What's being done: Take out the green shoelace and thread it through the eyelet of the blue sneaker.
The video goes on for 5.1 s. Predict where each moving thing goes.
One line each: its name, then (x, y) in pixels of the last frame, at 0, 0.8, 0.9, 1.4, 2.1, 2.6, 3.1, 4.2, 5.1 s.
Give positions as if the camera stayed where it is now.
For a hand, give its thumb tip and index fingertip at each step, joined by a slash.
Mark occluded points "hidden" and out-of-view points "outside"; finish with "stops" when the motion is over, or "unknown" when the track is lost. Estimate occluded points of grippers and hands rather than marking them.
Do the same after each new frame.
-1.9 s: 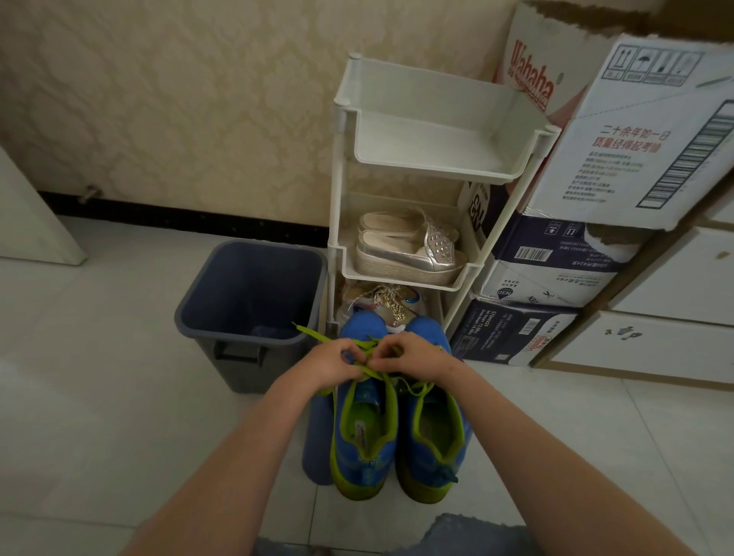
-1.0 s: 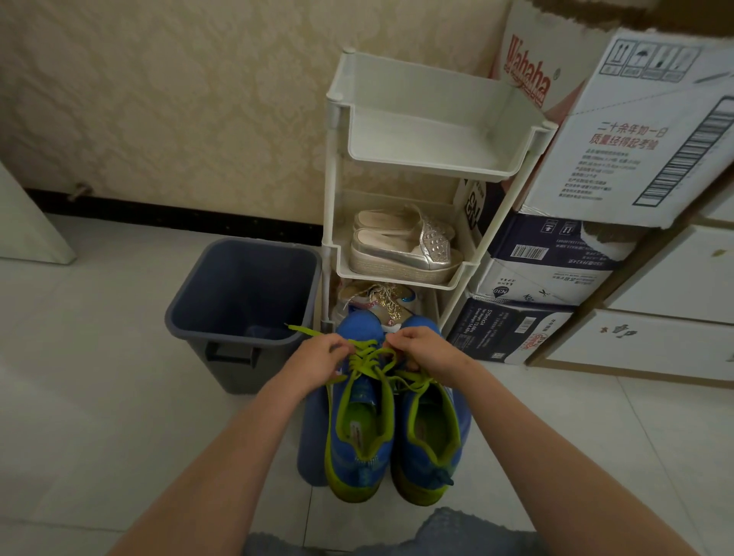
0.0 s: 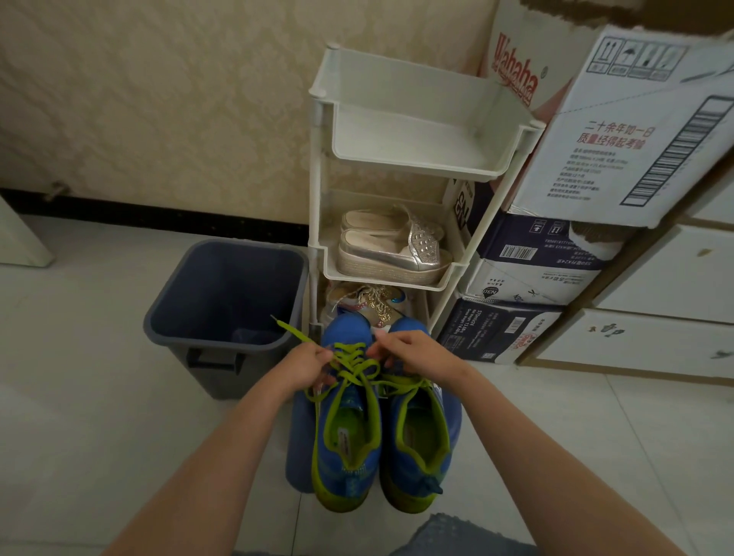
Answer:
left hand: (330, 350)/(333, 367) (328, 339)/(335, 348) (347, 351)/(344, 357) (339, 342)/(336, 352) (321, 363)/(327, 360) (325, 366)/(329, 358) (326, 347)/(339, 353) (320, 355)/(350, 345) (352, 349)/(353, 347)
right hand: (375, 332)/(367, 353) (371, 346)/(368, 362) (370, 346)/(369, 363) (365, 371)/(364, 367) (357, 349)/(352, 352) (355, 358)/(356, 357) (350, 356)/(353, 358) (371, 337)/(373, 341) (377, 334)/(376, 341)

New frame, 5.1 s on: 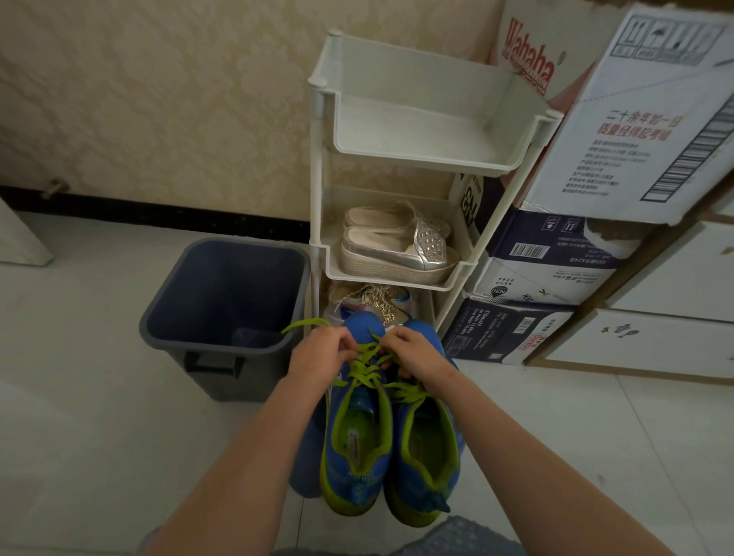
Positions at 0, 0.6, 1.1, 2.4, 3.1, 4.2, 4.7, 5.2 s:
left hand: (355, 353)/(357, 350) (332, 344)/(340, 351) (332, 341)/(339, 346) (330, 330)/(336, 347) (322, 330)/(338, 340) (332, 344)/(361, 337) (345, 345)/(349, 347) (339, 348)/(346, 331)
right hand: (381, 338)/(381, 345) (383, 326)/(378, 340) (382, 329)/(377, 347) (369, 344)/(365, 347) (384, 331)/(380, 341) (378, 321)/(374, 330) (386, 326)/(383, 328) (370, 333)/(369, 333)

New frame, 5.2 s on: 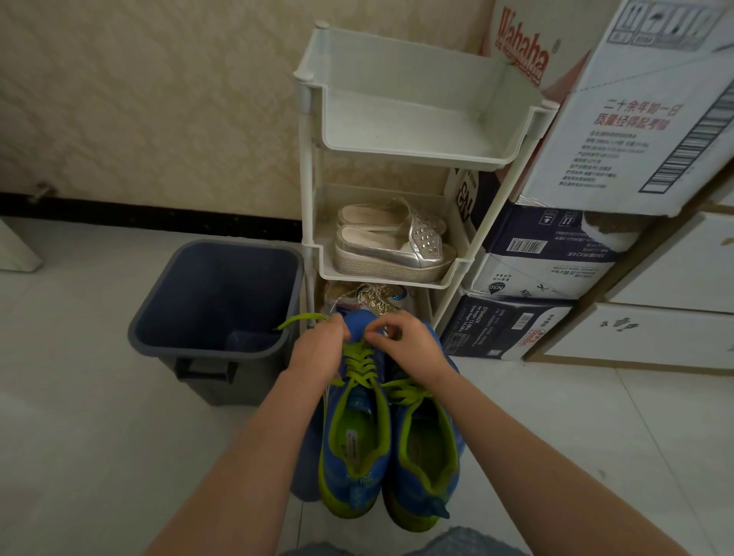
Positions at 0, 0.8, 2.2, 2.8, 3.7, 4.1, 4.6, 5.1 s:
left hand: (334, 350)/(341, 333) (329, 365)/(345, 337) (342, 333)/(338, 331) (338, 325)/(334, 328) (321, 330)/(330, 333) (330, 330)/(332, 335) (337, 345)/(336, 333) (336, 350)/(333, 340)
right hand: (365, 335)/(365, 334) (344, 336)/(360, 349) (381, 345)/(380, 341) (383, 343)/(382, 345) (366, 351)/(369, 350) (364, 338)/(365, 341) (380, 338)/(377, 337) (361, 338)/(362, 335)

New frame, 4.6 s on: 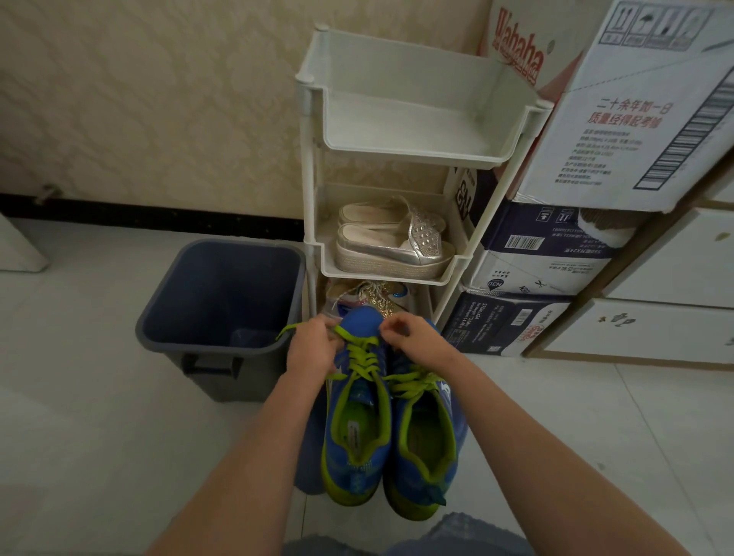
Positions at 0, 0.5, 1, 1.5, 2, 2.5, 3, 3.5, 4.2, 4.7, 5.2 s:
left hand: (339, 340)/(338, 329) (338, 346)/(335, 336) (341, 348)/(348, 344) (342, 346)/(351, 345) (345, 339)/(352, 342) (345, 355)/(347, 354) (348, 350)/(351, 351) (349, 346)/(351, 350) (336, 353)/(348, 351) (341, 344)/(347, 323) (331, 359)/(351, 337)
right hand: (381, 333)/(377, 332) (362, 333)/(363, 331) (377, 347)/(382, 345) (386, 356)/(383, 343) (376, 345)/(378, 342) (377, 360)/(375, 354) (372, 351)/(372, 350) (370, 346)/(371, 346) (388, 353)/(381, 349) (346, 333)/(370, 361) (366, 329)/(364, 351)

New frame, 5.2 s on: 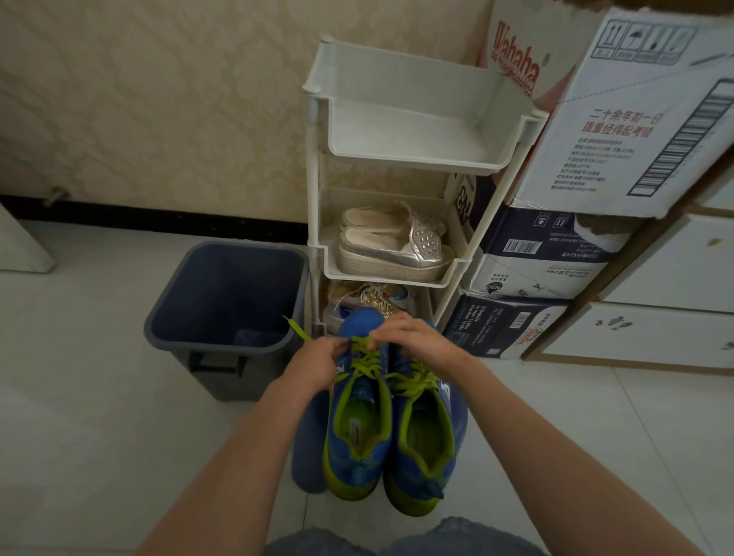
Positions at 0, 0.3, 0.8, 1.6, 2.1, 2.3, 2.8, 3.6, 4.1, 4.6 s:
left hand: (334, 358)/(353, 337) (340, 352)/(348, 348) (354, 352)/(348, 341) (354, 344)/(343, 344) (348, 359)/(351, 356) stops
right hand: (368, 328)/(366, 350) (334, 324)/(359, 358) (375, 304)/(365, 325) (371, 345)/(372, 345) (376, 362)/(373, 356) (372, 357)/(372, 355) (371, 339)/(369, 336) (383, 364)/(382, 347) (375, 354)/(376, 343) (382, 334)/(384, 336)

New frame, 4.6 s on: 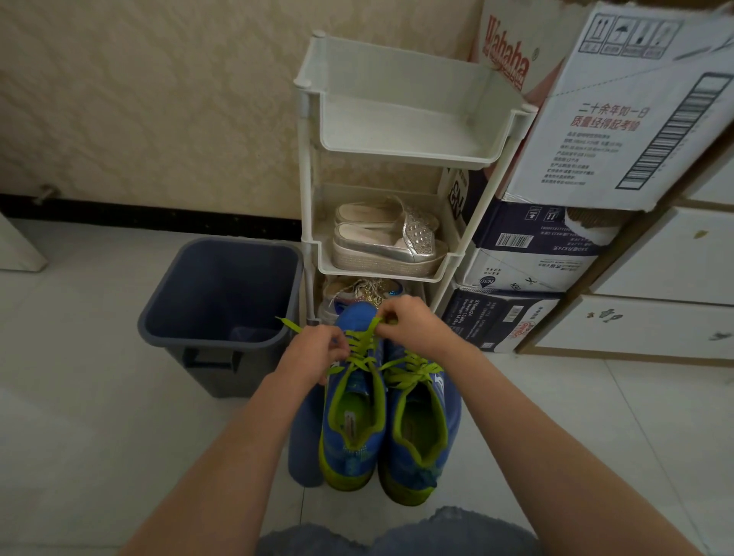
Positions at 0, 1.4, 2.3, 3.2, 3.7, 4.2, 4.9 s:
left hand: (345, 350)/(346, 351) (338, 358)/(341, 358) (355, 335)/(355, 341) (349, 355)/(342, 354) (325, 333)/(320, 336) (332, 346)/(338, 359) (332, 343)/(332, 351)
right hand: (376, 328)/(378, 329) (383, 360)/(402, 344) (363, 347)/(358, 352) (356, 319)/(352, 330) (378, 343)/(379, 358) (373, 361)/(371, 356) (369, 355)/(371, 356)

